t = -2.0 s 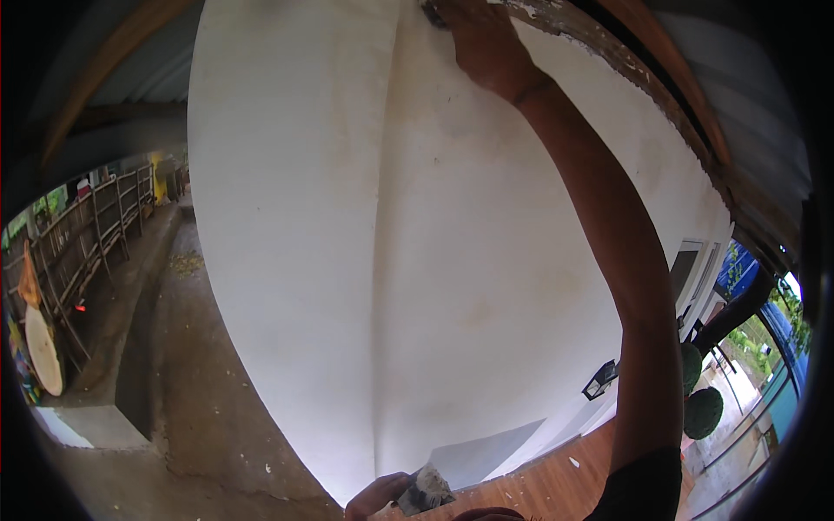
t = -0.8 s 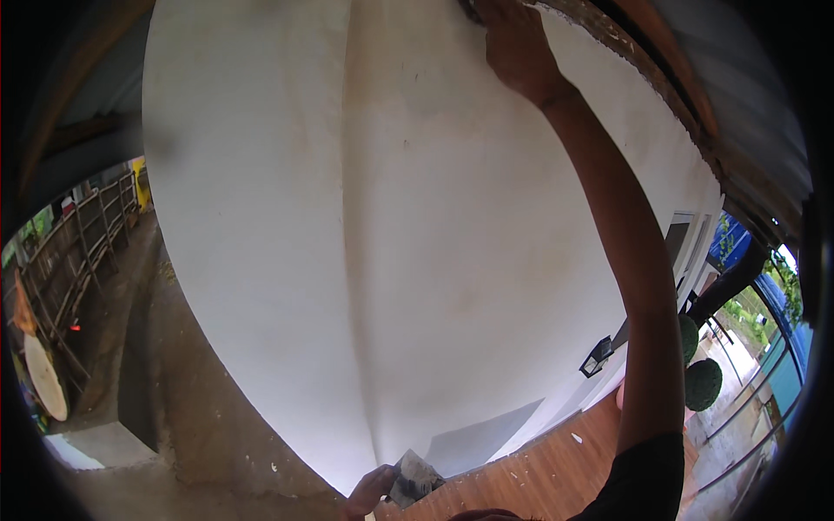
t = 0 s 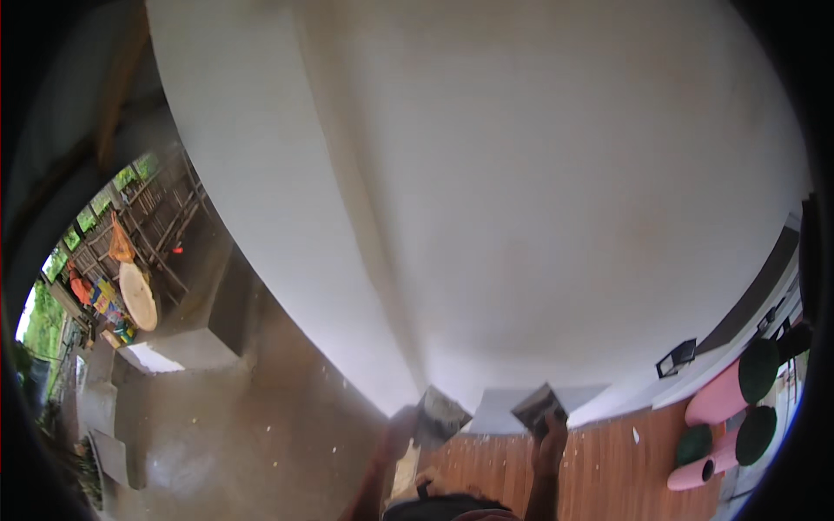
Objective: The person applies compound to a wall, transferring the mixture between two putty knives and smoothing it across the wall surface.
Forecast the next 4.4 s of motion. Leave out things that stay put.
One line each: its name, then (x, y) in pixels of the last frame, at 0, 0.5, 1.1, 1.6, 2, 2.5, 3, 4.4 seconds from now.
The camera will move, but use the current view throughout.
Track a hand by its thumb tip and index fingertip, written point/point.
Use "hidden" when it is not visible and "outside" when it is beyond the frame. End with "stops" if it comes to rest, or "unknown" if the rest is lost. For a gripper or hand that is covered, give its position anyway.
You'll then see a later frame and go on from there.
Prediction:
wide metal putty knife with compound: (442, 417) (454, 400) (451, 418) (452, 419) (450, 410) (442, 383) (450, 355) (447, 361)
dark metal putty knife: (538, 410) (496, 413) (506, 408) (519, 406) (496, 419) (506, 404) outside outside
left hand: (411, 414)/(423, 417) (425, 406)/(435, 402) (420, 406)/(431, 410) (421, 408)/(434, 412) (422, 401)/(435, 408) (414, 374)/(426, 383) (442, 329)/(450, 340) (443, 336)/(449, 342)
right hand: (552, 413)/(552, 402) (511, 422)/(503, 408) (525, 416)/(509, 401) (535, 421)/(520, 407) (517, 432)/(496, 416) (537, 408)/(519, 402) outside outside

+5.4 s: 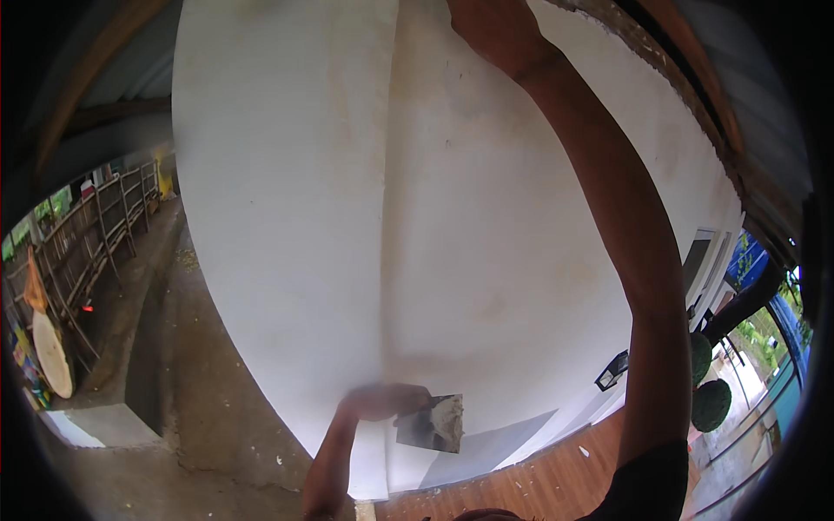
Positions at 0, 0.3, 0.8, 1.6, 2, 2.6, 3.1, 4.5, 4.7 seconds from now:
dark metal putty knife: (415, 28) (415, 32) (413, 29) (410, 26) (415, 30) (425, 40) hidden (420, 14) (418, 54)
right hand: outside (434, 35)/(423, 11) outside (432, 34)/(421, 9) (479, 9)/outside (467, 50)/(430, 31) (548, 14)/outside (440, 12)/outside (445, 69)/(421, 50)

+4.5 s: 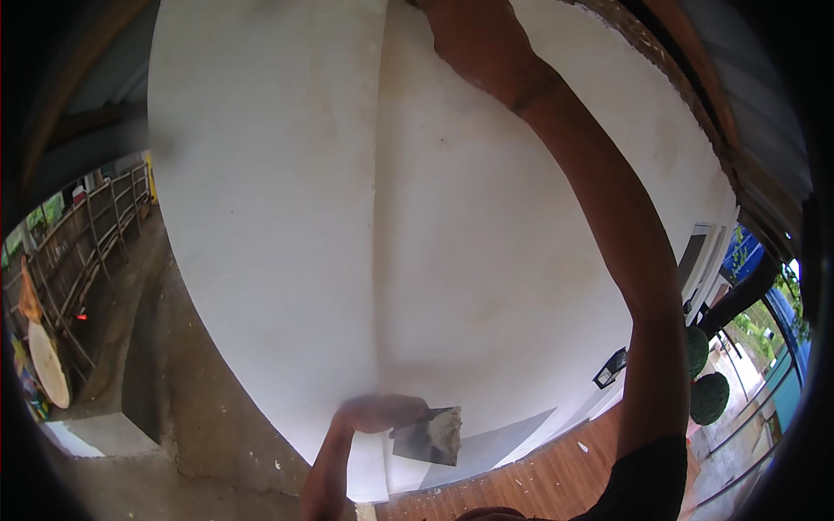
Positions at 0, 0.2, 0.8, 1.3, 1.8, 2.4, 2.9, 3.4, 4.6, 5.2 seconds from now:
dark metal putty knife: (414, 4) (412, 47) (423, 18) outside (411, 2) (442, 12) outside (414, 0) hidden (507, 49)
right hand: (436, 2)/outside (441, 63)/(415, 43) (445, 33)/(427, 3) outside outside (497, 12)/outside outside outside outside (540, 74)/(514, 47)

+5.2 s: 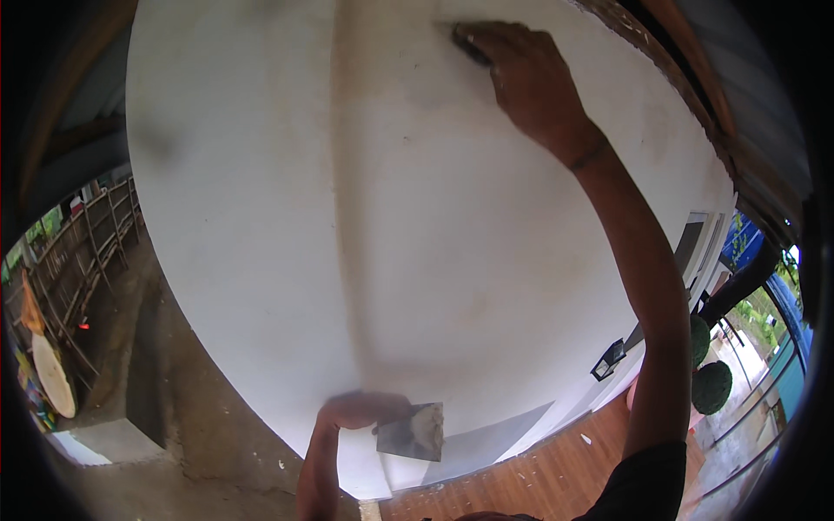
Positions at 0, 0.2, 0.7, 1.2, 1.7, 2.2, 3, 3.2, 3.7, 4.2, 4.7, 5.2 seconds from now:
wide metal putty knife with compound: (412, 431) (407, 429) (432, 444) (424, 494) (422, 491) outside (421, 518) (441, 510) outside outside outside outside
dark metal putty knife: (467, 42) (489, 67) (489, 218) (508, 463) (486, 387) (475, 491) (510, 468) (508, 461) (469, 469) (421, 488) (351, 287) (229, 217)
left hand: (406, 409)/(410, 418) (401, 406)/(404, 416) (406, 442)/(419, 444) (403, 500)/(415, 497) (404, 503)/(411, 494) outside outside outside/(422, 515) outside outside outside outside
right hand: (502, 64)/(474, 39) (527, 84)/(496, 61) (508, 238)/(491, 209) (516, 460)/(510, 453) (499, 391)/(488, 384) (483, 487)/(472, 482) (525, 465)/(517, 460) (522, 458)/(515, 453) (480, 469)/(473, 460) (434, 486)/(423, 478) (368, 309)/(360, 276) (258, 240)/(224, 213)

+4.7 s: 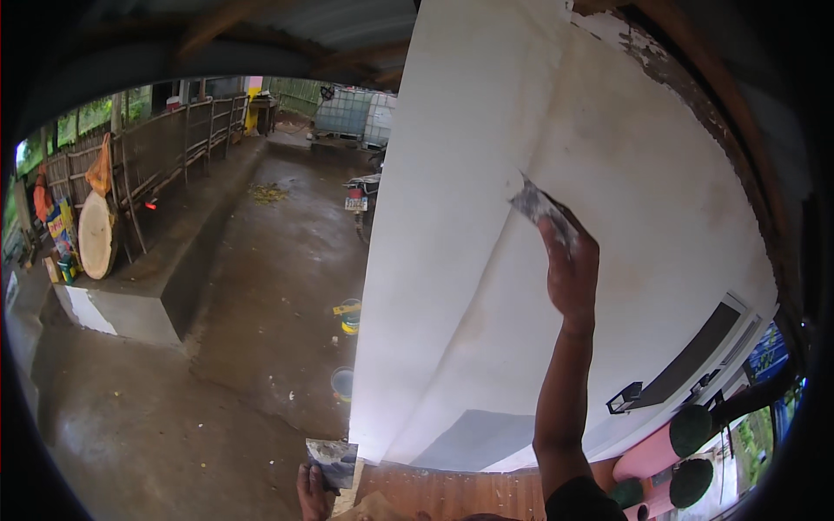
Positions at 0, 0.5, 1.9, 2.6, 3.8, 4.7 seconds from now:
wide metal putty knife with compound: (332, 464) (370, 448) (428, 443) (412, 447) (427, 454) (423, 451)
dark metal putty knife: (540, 208) (456, 144) (464, 147) (463, 145) (501, 145) (508, 101)
left hand: (319, 479)/(311, 463) (350, 450)/(359, 452) (401, 440)/(410, 439) (391, 445)/(398, 446) (406, 449)/(414, 449) (402, 447)/(410, 447)
right hand: (548, 221)/(543, 207) (468, 167)/(457, 140) (476, 169)/(456, 147) (488, 165)/(470, 142) (513, 167)/(501, 140) (525, 136)/(513, 113)

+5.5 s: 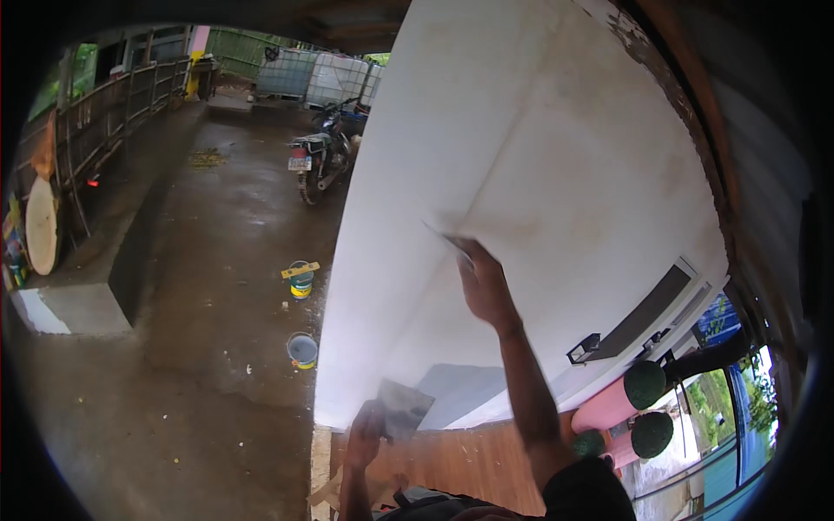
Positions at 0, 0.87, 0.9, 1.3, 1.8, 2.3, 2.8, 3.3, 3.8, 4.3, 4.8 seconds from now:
wide metal putty knife with compound: (404, 409) (419, 404) (420, 404) (441, 407) (364, 390) (405, 416) (418, 390) (391, 375) (428, 371) (440, 380) (452, 369)
dark metal putty knife: (448, 241) (483, 393) (481, 395) (453, 375) (462, 397) (475, 367) (474, 396) (473, 397) (477, 384) (473, 384) (475, 373)
left hand: (379, 411)/(387, 409) (377, 404)/(387, 395) (379, 404)/(388, 395) (401, 407)/(408, 403) (335, 392)/(341, 383) (376, 408)/(380, 411) (385, 384)/(392, 381) (371, 374)/(375, 372) (410, 374)/(407, 368) (431, 394)/(424, 393) (420, 426)/(424, 409)
right hand: (466, 264)/(455, 246) (514, 401)/(494, 398) (513, 402)/(492, 399) (465, 395)/(453, 373) (483, 379)/(471, 376) (491, 369)/(480, 363) (475, 400)/(465, 381) (492, 397)/(478, 389) (496, 386)/(486, 378) (487, 384)/(474, 379) (487, 374)/(476, 366)

